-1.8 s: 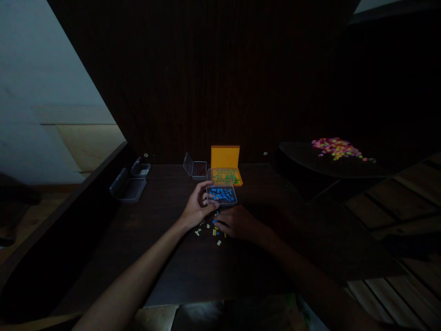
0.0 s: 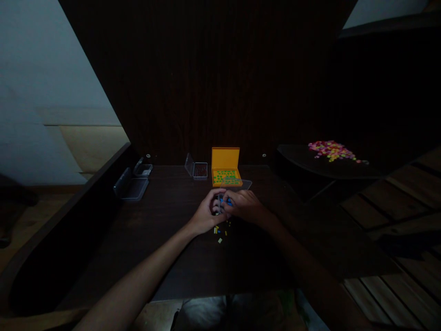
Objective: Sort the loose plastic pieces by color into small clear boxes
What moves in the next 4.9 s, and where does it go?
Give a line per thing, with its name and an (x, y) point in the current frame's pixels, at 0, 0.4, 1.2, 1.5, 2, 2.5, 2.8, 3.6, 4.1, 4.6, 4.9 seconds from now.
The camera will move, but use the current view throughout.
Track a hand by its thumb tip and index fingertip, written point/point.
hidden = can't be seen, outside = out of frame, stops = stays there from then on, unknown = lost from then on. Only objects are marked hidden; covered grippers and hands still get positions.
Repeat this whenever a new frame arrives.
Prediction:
clear box of blue pieces: (228, 201) (228, 201) (226, 200) (226, 199) (219, 191) (215, 190) stops
left hand: (232, 217)/(226, 194) (232, 217)/(226, 194) (230, 215)/(224, 193) (228, 212)/(222, 190) (218, 201)/(209, 182) (214, 197)/(206, 179) stops
right hand: (223, 205)/(225, 202) (222, 205)/(224, 201) (224, 204)/(220, 201) (231, 197)/(225, 196) (226, 210)/(223, 209) (223, 215)/(218, 211) (221, 214)/(217, 211) (224, 209)/(216, 204) (224, 210)/(217, 208) (222, 208)/(219, 207) (221, 210)/(216, 209)

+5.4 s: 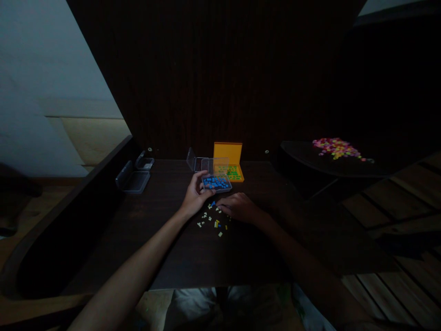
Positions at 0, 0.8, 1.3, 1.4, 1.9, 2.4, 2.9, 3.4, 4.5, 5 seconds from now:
clear box of blue pieces: (216, 184) (217, 184) (217, 184) (217, 184) (220, 187) (231, 197) (234, 202) (234, 201) stops
left hand: (215, 192)/(208, 174) (216, 192)/(208, 174) (216, 193)/(208, 175) (216, 193)/(208, 175) (221, 197)/(212, 177) (234, 213)/(228, 189) (237, 219)/(232, 193) (236, 217)/(231, 192) (234, 213)/(229, 190) (234, 213)/(229, 190)
right hand: (220, 208)/(216, 207) (221, 207)/(219, 205) (222, 208)/(221, 208) (223, 209)/(222, 207) (229, 199)/(230, 199) (228, 205)/(227, 202) (228, 209)/(225, 206) (228, 206)/(225, 205) stops

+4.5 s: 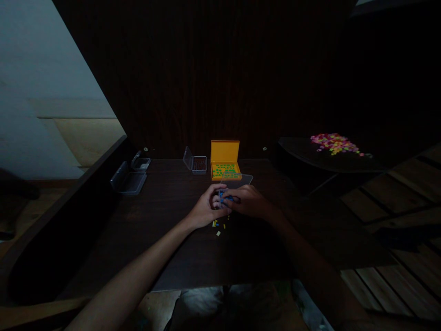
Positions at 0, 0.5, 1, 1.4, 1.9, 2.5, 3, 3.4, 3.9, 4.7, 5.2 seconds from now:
clear box of blue pieces: (229, 198) (229, 197) (229, 197) (219, 185) (211, 179) stops
small blue plastic piece: hidden hidden hidden hidden (212, 203) (218, 202) (220, 202) (220, 203) (223, 203) stops
left hand: (232, 212)/(226, 189) (232, 212)/(226, 189) (231, 211)/(225, 188) (220, 196)/(212, 177) (213, 187)/(202, 171) stops
right hand: (225, 201)/(220, 200) (226, 202)/(221, 201) (227, 198)/(221, 196) (231, 196)/(226, 197) (215, 204)/(210, 202) (219, 203)/(217, 203) (222, 203)/(218, 202) (222, 204)/(219, 204) (225, 205)/(222, 204) (226, 204)/(222, 200) (227, 203)/(222, 198)

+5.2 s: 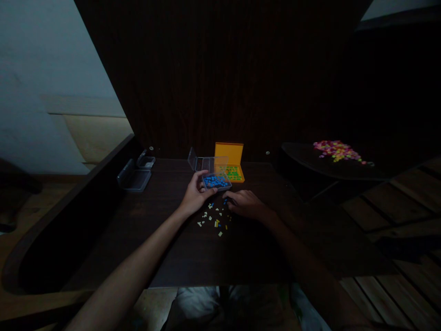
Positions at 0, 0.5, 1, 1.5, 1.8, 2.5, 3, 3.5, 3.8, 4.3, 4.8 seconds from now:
clear box of blue pieces: (216, 182) (217, 183) (217, 183) (219, 184) (220, 185) (221, 185) (221, 185) (221, 185) (229, 196) (233, 200) (234, 203)
left hand: (218, 190)/(208, 173) (218, 191)/(208, 173) (219, 191)/(209, 174) (220, 192)/(211, 175) (220, 193)/(212, 175) (220, 194)/(213, 176) (219, 194)/(212, 176) (219, 194)/(212, 176) (229, 209)/(226, 188) (232, 216)/(232, 192) (234, 219)/(234, 193)
right hand: (230, 205)/(224, 200) (231, 204)/(229, 205) (229, 205)/(223, 203) (229, 205)/(224, 205) (229, 206)/(227, 205) (229, 207)/(228, 205) (229, 207)/(229, 204) (229, 208)/(228, 206) (233, 202)/(235, 202) (230, 210)/(231, 207) (230, 212)/(229, 209)

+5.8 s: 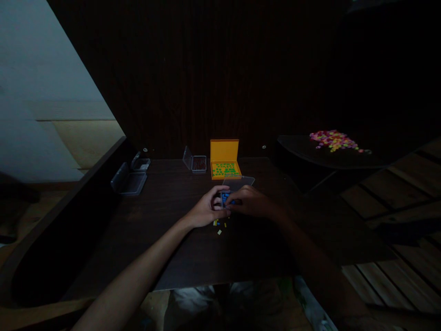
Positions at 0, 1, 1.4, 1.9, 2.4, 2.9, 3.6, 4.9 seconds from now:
clear box of blue pieces: (232, 199) (231, 198) (230, 199) (228, 197) (229, 197) (228, 198) (219, 184) (219, 185)
left hand: (232, 216)/(230, 191) (230, 215)/(229, 191) (231, 216)/(229, 191) (228, 212)/(227, 189) (228, 213)/(227, 188) (228, 212)/(228, 189) (216, 194)/(210, 175) (219, 195)/(211, 176)
right hand: (230, 208)/(227, 208) (228, 207)/(226, 207) (228, 207)/(226, 206) (228, 207)/(225, 207) (228, 204)/(219, 203) (229, 202)/(222, 202) (224, 204)/(220, 201) (230, 194)/(230, 195)

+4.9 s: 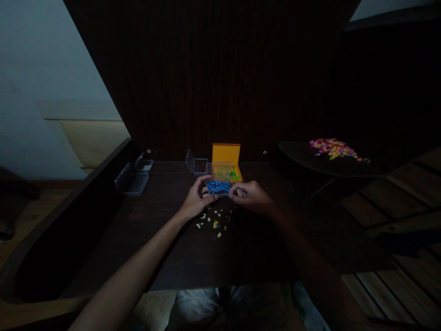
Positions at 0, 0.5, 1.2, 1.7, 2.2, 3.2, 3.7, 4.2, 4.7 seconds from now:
clear box of blue pieces: (220, 188) (227, 192) stops
left hand: (220, 197)/(212, 179) (227, 204)/(220, 185) stops
right hand: (231, 197)/(231, 199) (239, 189)/(237, 191) (236, 189)/(235, 189) (237, 188)/(237, 188) (238, 188)/(236, 189) (239, 192)/(239, 193) (241, 190)/(237, 190) stops

